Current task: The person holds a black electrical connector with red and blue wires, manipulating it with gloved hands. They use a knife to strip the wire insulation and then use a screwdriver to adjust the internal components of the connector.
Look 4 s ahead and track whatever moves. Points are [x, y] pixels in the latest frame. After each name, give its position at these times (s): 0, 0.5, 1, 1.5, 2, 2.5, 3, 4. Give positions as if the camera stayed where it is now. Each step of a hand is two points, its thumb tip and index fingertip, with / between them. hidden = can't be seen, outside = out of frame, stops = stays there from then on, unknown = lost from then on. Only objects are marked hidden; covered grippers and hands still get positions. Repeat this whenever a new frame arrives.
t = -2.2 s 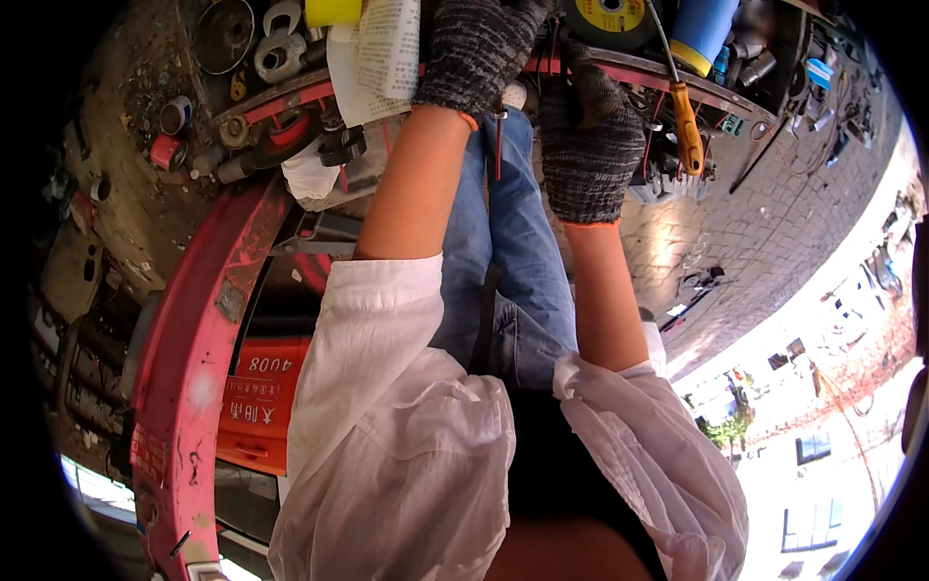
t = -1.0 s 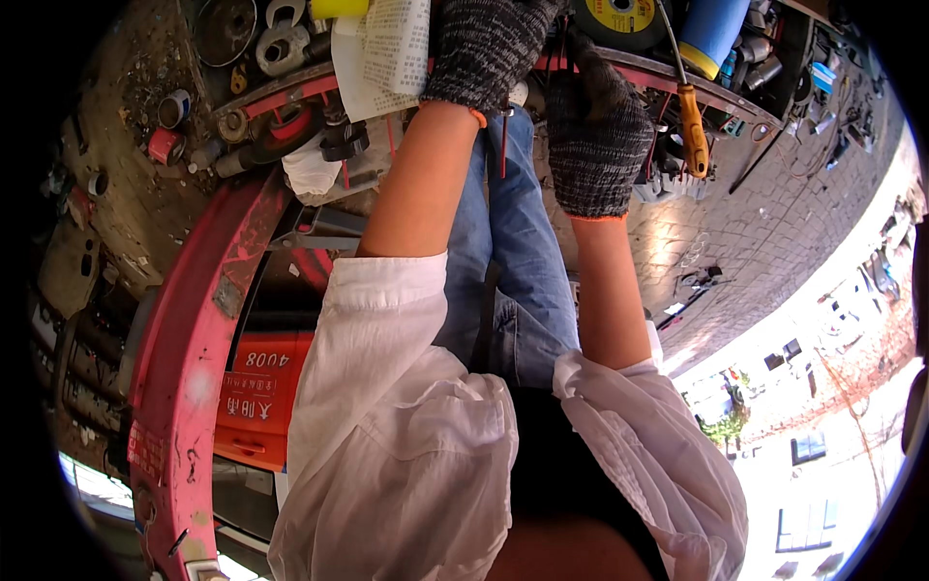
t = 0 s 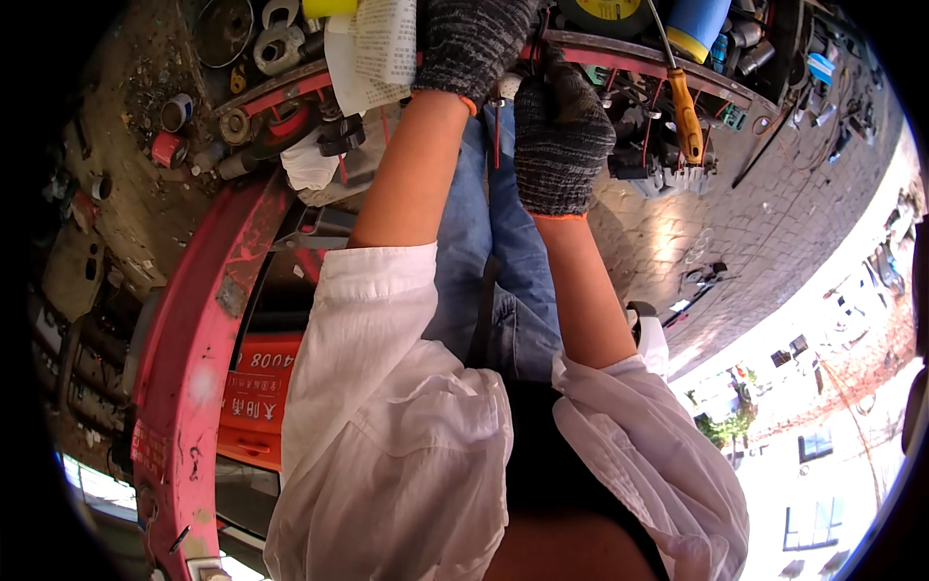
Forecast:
left hand: outside [548, 3]/outside [550, 0]/outside outside outside outside outside outside
right hand: [530, 78]/[547, 51] [535, 82]/[549, 48] [546, 71]/[554, 34] [544, 75]/[553, 41] [546, 68]/[552, 30] [553, 75]/[552, 40] [551, 78]/[551, 41] [563, 80]/[558, 41]

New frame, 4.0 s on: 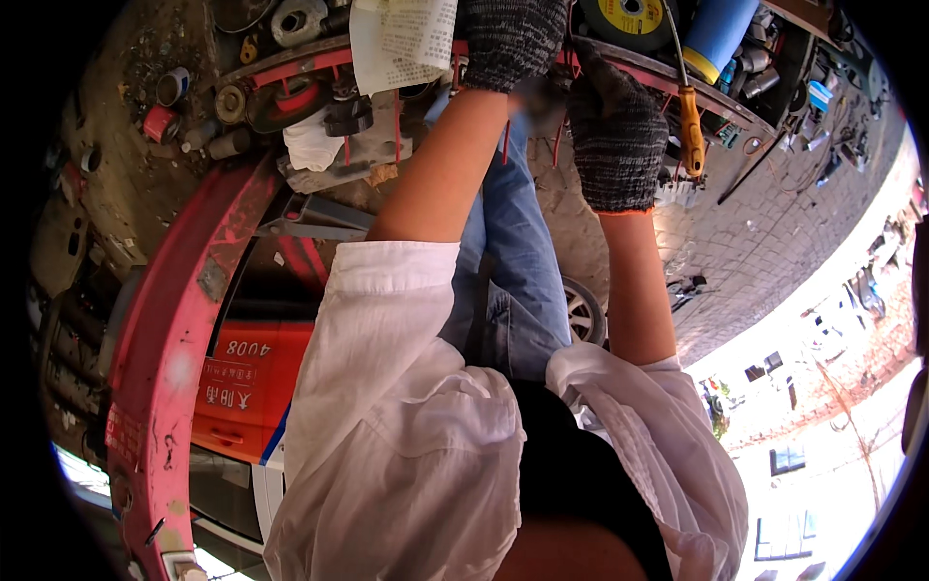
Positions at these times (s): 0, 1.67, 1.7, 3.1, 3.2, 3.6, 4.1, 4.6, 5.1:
left hand: outside [560, 2]/outside [560, 2]/outside outside outside [557, 1]/outside [560, 2]/outside [566, 4]/outside [566, 11]/outside
right hand: [579, 86]/[579, 48] [572, 69]/[579, 32] [572, 69]/[579, 31] [567, 71]/[572, 40] [568, 69]/[573, 40] [566, 70]/[571, 41] [557, 76]/[564, 46] stops

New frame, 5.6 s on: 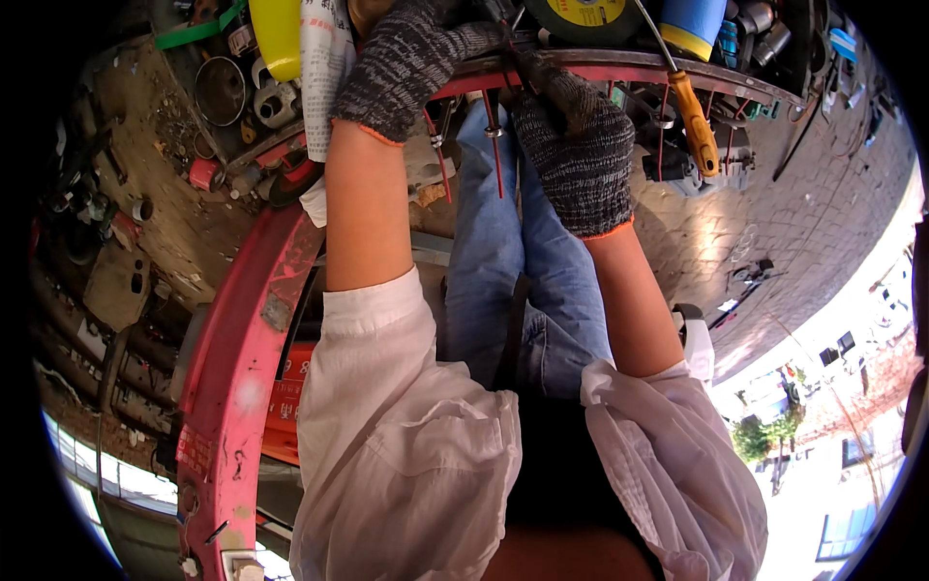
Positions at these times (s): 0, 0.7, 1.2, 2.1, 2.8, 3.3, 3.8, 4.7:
right hand: [520, 100]/[524, 62] [518, 101]/[521, 66] [517, 99]/[518, 60] [517, 102]/[516, 70] [515, 106]/[517, 78] [517, 109]/[518, 80] [516, 111]/[520, 83] [513, 102]/[513, 64]

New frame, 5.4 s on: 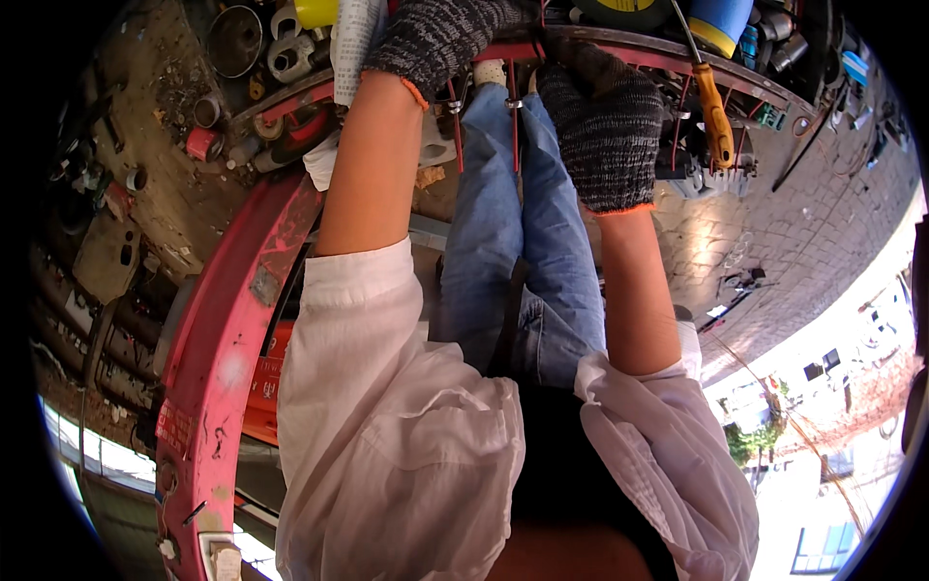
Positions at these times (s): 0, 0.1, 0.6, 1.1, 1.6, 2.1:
right hand: [544, 67]/[548, 41] [545, 66]/[551, 40] [542, 71]/[550, 44] [539, 79]/[546, 53] [531, 70]/[535, 39] [522, 77]/[528, 24]

